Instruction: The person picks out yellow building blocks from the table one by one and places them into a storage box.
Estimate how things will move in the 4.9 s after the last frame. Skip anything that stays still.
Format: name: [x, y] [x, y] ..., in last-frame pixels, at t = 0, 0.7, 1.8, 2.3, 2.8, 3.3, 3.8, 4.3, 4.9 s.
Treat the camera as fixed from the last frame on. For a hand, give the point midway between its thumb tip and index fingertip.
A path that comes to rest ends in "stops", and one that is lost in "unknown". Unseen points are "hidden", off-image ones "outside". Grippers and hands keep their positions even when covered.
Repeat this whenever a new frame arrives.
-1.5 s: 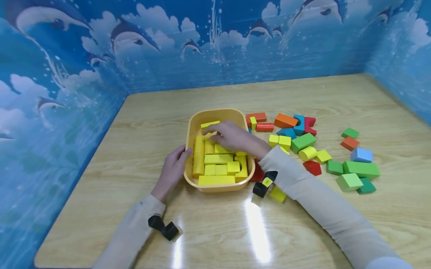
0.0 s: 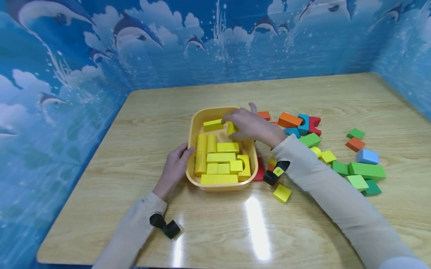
thin yellow rectangular block: [213, 125] [213, 125] [239, 137] [242, 144] [242, 144] [245, 148] hidden hidden hidden
right hand: [225, 133] [231, 135] [235, 128] [238, 136] [241, 135] [242, 146] [234, 145] [231, 137] [232, 147]

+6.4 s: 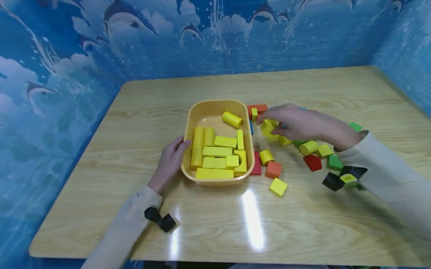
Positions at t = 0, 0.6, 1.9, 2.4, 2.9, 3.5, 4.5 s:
yellow cube: [269, 127] [219, 129] [220, 133] stops
yellow cube: [286, 140] [286, 140] [286, 140] [286, 137] [236, 117] [230, 130] [231, 133]
right hand: [262, 133] [214, 129] [267, 123] [284, 137] [233, 118] [227, 130] [228, 117]

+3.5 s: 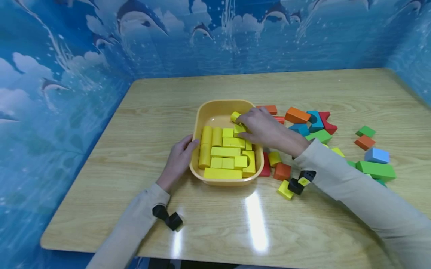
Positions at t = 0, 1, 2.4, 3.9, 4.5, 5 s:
long yellow cylinder: [236, 117] [237, 119] [239, 126] stops
short yellow cylinder: [275, 159] [275, 159] [285, 150] [243, 119] stops
right hand: [236, 130] [237, 118] [281, 154] [239, 118] [301, 126] [318, 158]

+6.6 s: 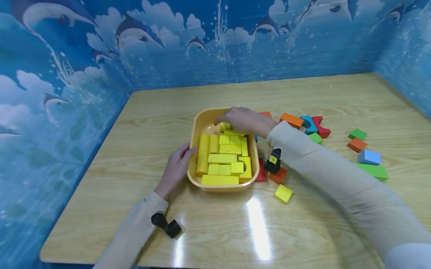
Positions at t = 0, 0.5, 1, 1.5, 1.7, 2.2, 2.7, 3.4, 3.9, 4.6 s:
flat yellow square block: [328, 157] [328, 157] [328, 157] [329, 156] [327, 156] [315, 138] [229, 114] hidden hidden [223, 132]
right hand: [222, 127] [227, 129] [286, 122] [324, 157] [319, 159] [305, 143] [222, 123] [217, 137] [212, 130] [235, 124]

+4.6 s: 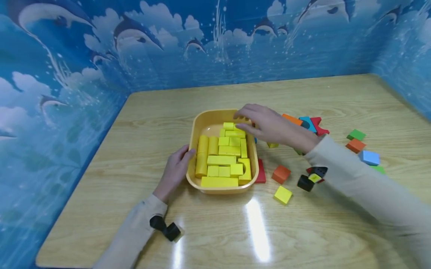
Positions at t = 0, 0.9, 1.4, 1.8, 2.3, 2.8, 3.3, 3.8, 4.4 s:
yellow cube: [273, 144] [273, 144] [273, 144] [273, 144] [273, 144] [273, 144] [273, 144] [276, 142] [230, 117]
flat yellow square block: [283, 196] [280, 199] [235, 126] [218, 118] [221, 126] stops
right hand: [234, 126] [274, 203] [230, 136] [213, 123] [220, 128] [225, 126] [258, 124] [271, 144] [224, 122]

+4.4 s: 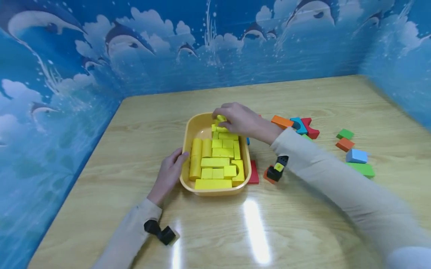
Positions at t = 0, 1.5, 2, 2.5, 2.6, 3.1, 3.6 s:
yellow cube: [221, 120] [211, 136] [208, 137] [208, 137] [208, 137] hidden hidden
small yellow block: hidden hidden [249, 124] [253, 109] [245, 106] [200, 131] [198, 136]
right hand: [215, 124] [213, 130] [242, 119] [244, 110] [238, 107] [197, 133] [195, 137]

